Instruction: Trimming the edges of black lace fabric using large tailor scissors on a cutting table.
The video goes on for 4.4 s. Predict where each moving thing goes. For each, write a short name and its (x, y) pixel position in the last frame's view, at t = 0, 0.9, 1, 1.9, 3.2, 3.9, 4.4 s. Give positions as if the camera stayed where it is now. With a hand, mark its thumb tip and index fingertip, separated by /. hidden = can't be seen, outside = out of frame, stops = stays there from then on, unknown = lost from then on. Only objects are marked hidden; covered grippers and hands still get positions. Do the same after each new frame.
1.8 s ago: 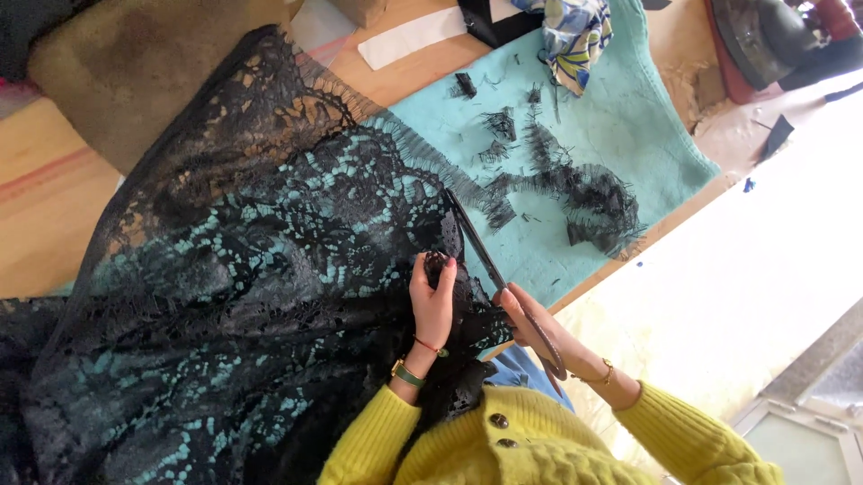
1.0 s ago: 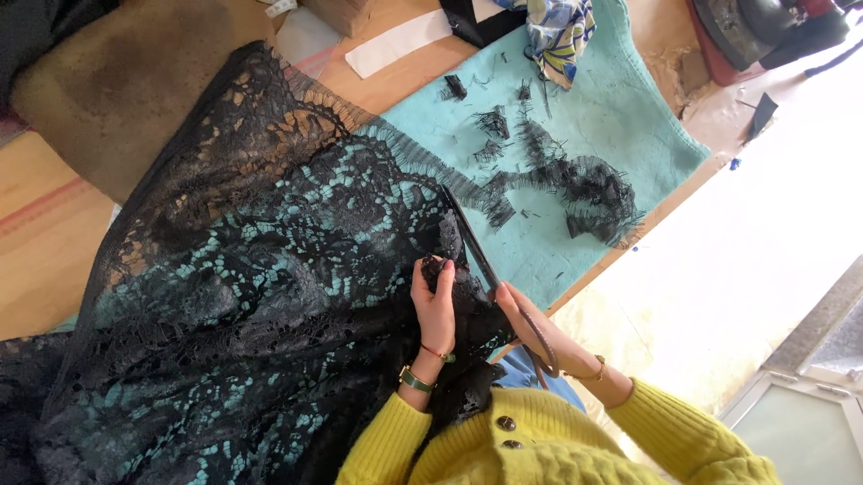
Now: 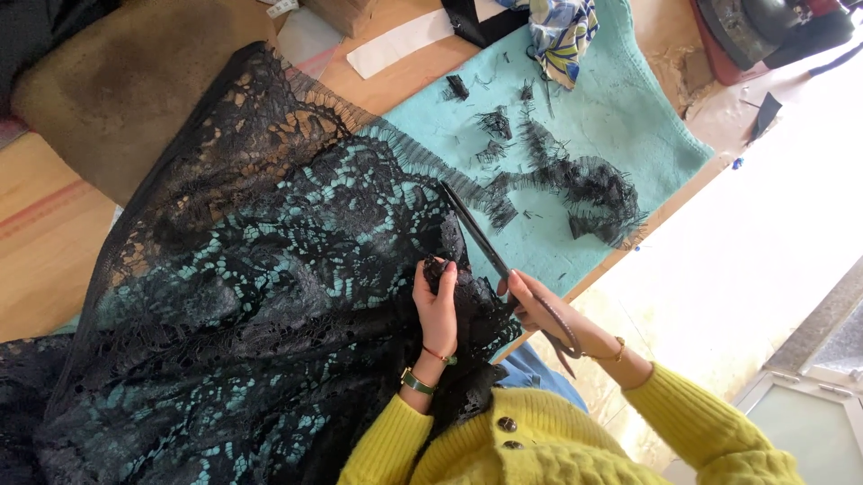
large tailor scissors: (506, 272) (516, 265) (518, 269) (492, 267) (535, 217) (529, 221) (534, 208)
black lace fabric: (259, 313) (257, 323) (255, 322) (257, 314) (250, 332) stops
right hand: (512, 270)/(503, 298) (524, 254)/(523, 293) (526, 259)/(524, 295) (500, 264)/(490, 294) (539, 214)/(550, 239) (532, 214)/(541, 242) (538, 208)/(544, 230)

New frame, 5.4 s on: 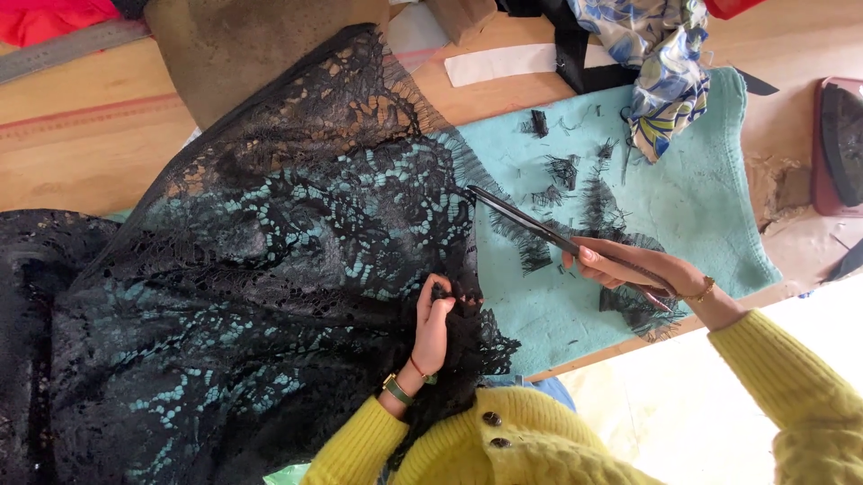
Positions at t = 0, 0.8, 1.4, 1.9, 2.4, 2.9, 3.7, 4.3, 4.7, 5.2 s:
large tailor scissors: (569, 247) (565, 241) (570, 235) (561, 238) (557, 239) (555, 236) (601, 287) (598, 333) (554, 353) (544, 387)
black lace fabric: (259, 280) (257, 281) (254, 283) (254, 281) (253, 282) (243, 295) (255, 338) (269, 328) (269, 338) (264, 331)
left hand: (452, 299)/(445, 300) (453, 299)/(447, 299) (450, 299)/(443, 299) (451, 299)/(441, 301) (450, 298)/(442, 300) (422, 278)/(409, 256) (500, 355)/(490, 331) (513, 333)/(510, 318) (500, 343)/(500, 329) (455, 326)/(447, 320)
right hand: (574, 247)/(568, 272) (572, 241)/(569, 268) (572, 241)/(571, 257) (559, 239)/(570, 261) (560, 242)/(566, 261) (537, 260)/(562, 248) (599, 314)/(605, 303) (578, 349)/(597, 345) (543, 368)/(540, 369) (565, 420)/(530, 405)

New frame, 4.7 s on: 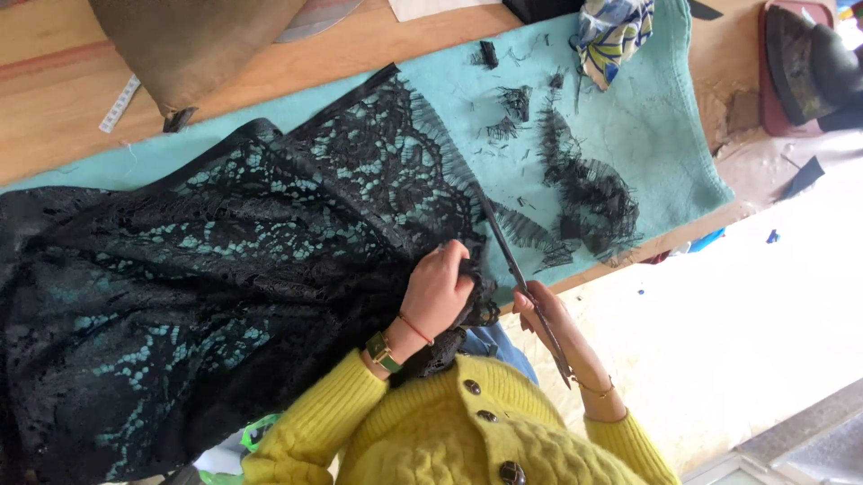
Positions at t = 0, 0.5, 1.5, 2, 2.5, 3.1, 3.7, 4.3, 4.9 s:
large tailor scissors: (520, 282) (513, 314) (475, 311) (475, 305) (480, 307) (483, 299) (490, 297) (507, 288) (541, 277)
black lace fabric: (229, 283) (225, 280) (235, 249) (236, 243) (235, 242) (233, 241) (231, 245) (231, 247) (229, 264)
left hand: (466, 275)/(465, 260) (423, 265)/(414, 260) (437, 271)/(431, 261) stops
right hand: (510, 295)/(509, 300) (534, 340)/(502, 334) (473, 320)/(461, 326) (476, 314)/(458, 325) (484, 313)/(463, 322) (491, 307)/(467, 319) (497, 303)/(477, 316) (516, 289)/(502, 312) (546, 273)/(545, 297)

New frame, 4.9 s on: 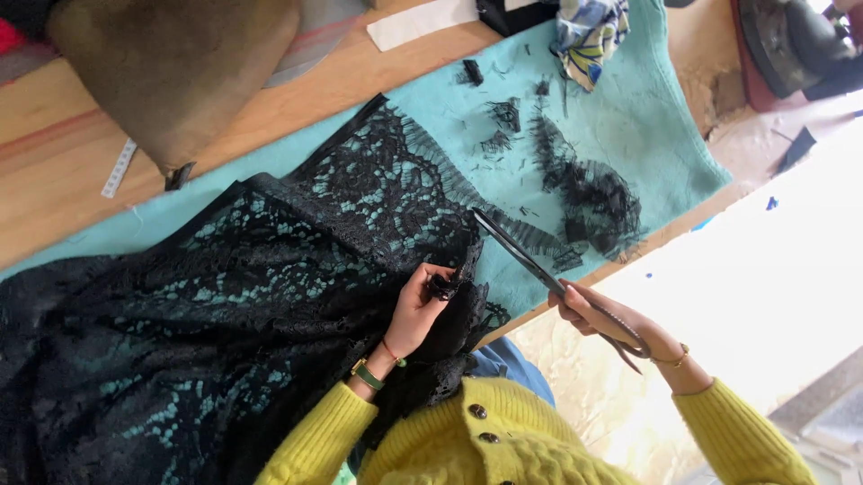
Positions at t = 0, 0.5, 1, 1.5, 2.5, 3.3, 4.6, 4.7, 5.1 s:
large tailor scissors: (556, 287) (558, 265) (563, 263) (557, 244) (554, 238) (552, 252) (461, 284) stops
black lace fabric: (249, 317) (250, 320) (254, 317) (251, 320) (246, 323) (247, 321) (226, 304) (223, 301) (222, 294)
left hand: (449, 292)/(445, 284) (446, 291)/(445, 282) (446, 290)/(446, 279) (445, 289)/(445, 278) (442, 292)/(439, 286) (427, 291)/(422, 281) (355, 281)/(343, 277) stops
right hand: (561, 283)/(562, 306) (561, 266)/(568, 288) (567, 263)/(567, 287) (559, 251)/(562, 267) (560, 242)/(566, 260) (557, 250)/(553, 276) (464, 289)/(448, 306) (460, 290)/(449, 310) (456, 287)/(452, 313)

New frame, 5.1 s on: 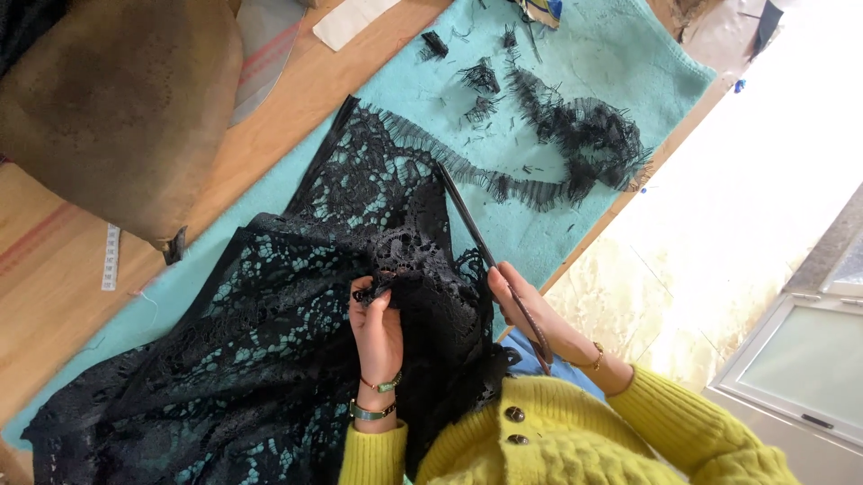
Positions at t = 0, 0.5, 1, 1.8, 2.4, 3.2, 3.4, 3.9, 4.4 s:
large tailor scissors: (491, 264) (490, 264) (495, 264) (504, 248) (502, 233) (519, 223) (553, 203) (573, 217) (550, 205)
black lace fabric: (267, 350) (267, 350) (265, 349) (268, 354) (277, 353) (277, 361) (296, 361) stops
black lace fringe strip: (519, 191) (519, 191) (519, 191) (519, 191) (519, 191) (519, 191) (507, 183) (496, 175) (496, 175)
left hand: (388, 294)/(375, 289) (387, 292)/(374, 288) (389, 291)/(377, 281) (385, 292)/(373, 286) (390, 287)/(377, 279) (380, 292)/(369, 287) (411, 246)/(378, 235) (446, 237)/(453, 205) (454, 213)/(446, 197)
right hand: (492, 267)/(493, 292) (492, 266)/(493, 292) (499, 261)/(494, 288) (506, 244)/(505, 270) (505, 232)/(503, 258) (522, 220)/(528, 246) (559, 208)/(545, 226) (601, 222)/(564, 241) (566, 193)/(558, 234)

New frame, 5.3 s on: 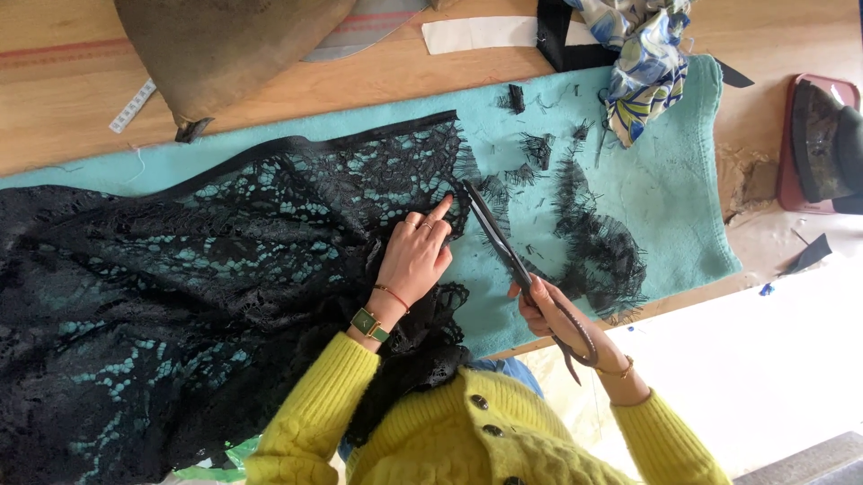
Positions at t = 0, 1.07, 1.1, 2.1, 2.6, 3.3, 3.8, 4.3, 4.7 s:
large tailor scissors: (523, 279) (532, 264) (531, 264) (514, 280) (465, 274) (422, 268) (416, 262) (421, 253) (427, 244)
black lace fabric: (232, 287) (231, 289) (230, 289) (224, 288) (215, 272) (205, 248) (215, 243) (218, 239) (220, 237)
left hand: (444, 248)/(441, 236) (441, 248)/(439, 240) (441, 248)/(439, 240) (430, 239)/(440, 225) (420, 232)/(425, 226) (408, 227)/(414, 225) (399, 214)/(397, 217) (395, 211)/(393, 214) (397, 212)/(397, 210)
right hand: (532, 274)/(516, 299) (540, 264)/(531, 290) (539, 264)/(531, 290) (528, 277)/(503, 299) (473, 279)/(447, 298) (416, 249)/(412, 254) (426, 246)/(412, 254) (433, 248)/(421, 263) (437, 246)/(407, 263)

